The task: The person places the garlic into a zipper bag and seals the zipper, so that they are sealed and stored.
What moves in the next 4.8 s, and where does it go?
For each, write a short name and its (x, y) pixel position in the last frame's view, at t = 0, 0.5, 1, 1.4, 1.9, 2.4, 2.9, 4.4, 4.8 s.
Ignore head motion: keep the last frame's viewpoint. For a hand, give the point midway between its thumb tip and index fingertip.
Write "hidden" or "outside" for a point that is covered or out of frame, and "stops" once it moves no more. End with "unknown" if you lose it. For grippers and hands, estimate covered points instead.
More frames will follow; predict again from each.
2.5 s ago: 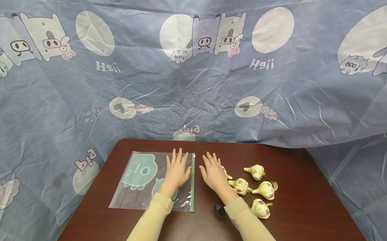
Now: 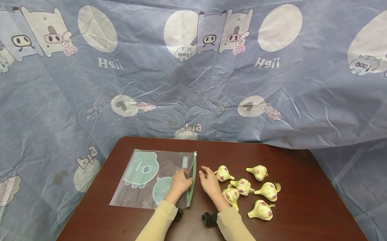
clear zipper bag with green cartoon print: (157, 179) (156, 179) (159, 179) (161, 179) (162, 179) (168, 178) (170, 179) (173, 176) (174, 175)
left hand: (194, 177) (191, 176) (194, 175) (195, 176) (186, 169) (170, 167) (164, 169) (178, 170) (185, 165)

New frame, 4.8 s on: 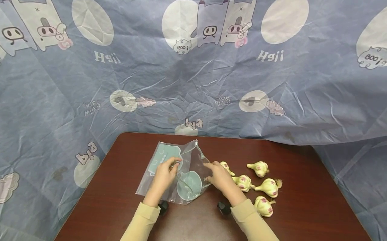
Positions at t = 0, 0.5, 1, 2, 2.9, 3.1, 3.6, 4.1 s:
right hand: (208, 171) (209, 165) (232, 162) (287, 176) (279, 183) (279, 183) (279, 185) (278, 187)

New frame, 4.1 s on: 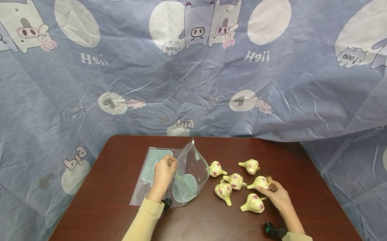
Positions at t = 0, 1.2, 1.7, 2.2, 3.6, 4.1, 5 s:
garlic bulb with brown root tuft: (261, 183) (240, 158) (210, 161) (199, 166) (189, 176) stops
right hand: (269, 184) (247, 158) (216, 161) (204, 166) (198, 176) (202, 170) (251, 170)

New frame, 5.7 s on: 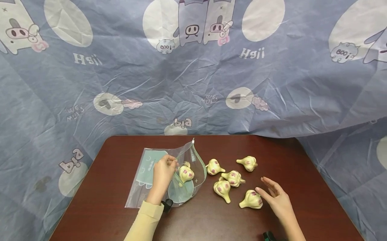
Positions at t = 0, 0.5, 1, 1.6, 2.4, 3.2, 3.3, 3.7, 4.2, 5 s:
garlic bulb with purple spots: (253, 199) (253, 199) (253, 199) (255, 198) (246, 174) (206, 163) (203, 164) (196, 172) (195, 176) (194, 180)
right hand: (265, 182) (262, 190) (256, 194) (256, 195) (247, 171) (207, 161) (204, 163) (196, 172) (197, 177) (195, 176)

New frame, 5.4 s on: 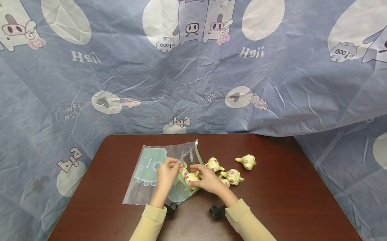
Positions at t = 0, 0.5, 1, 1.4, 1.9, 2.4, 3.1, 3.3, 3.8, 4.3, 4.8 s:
garlic bulb with purple spots: (248, 161) (248, 161) (248, 161) (248, 161) (248, 161) (248, 160) (248, 160) (248, 160) (248, 160) (243, 153) (223, 151)
right hand: (194, 175) (196, 175) (220, 166) (248, 156) (254, 156) (253, 157) (252, 158) (252, 159) (253, 160) (248, 152) (227, 151)

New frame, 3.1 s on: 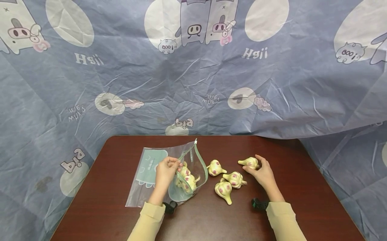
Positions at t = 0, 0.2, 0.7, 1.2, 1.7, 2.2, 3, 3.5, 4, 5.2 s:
garlic bulb with purple spots: (251, 163) (251, 163) (251, 163) (246, 156) (225, 154) (202, 162) (193, 167) (193, 171) (193, 170) (188, 169)
right hand: (255, 161) (255, 162) (256, 163) (251, 155) (229, 154) (204, 162) (195, 167) (195, 171) (201, 166) (241, 171)

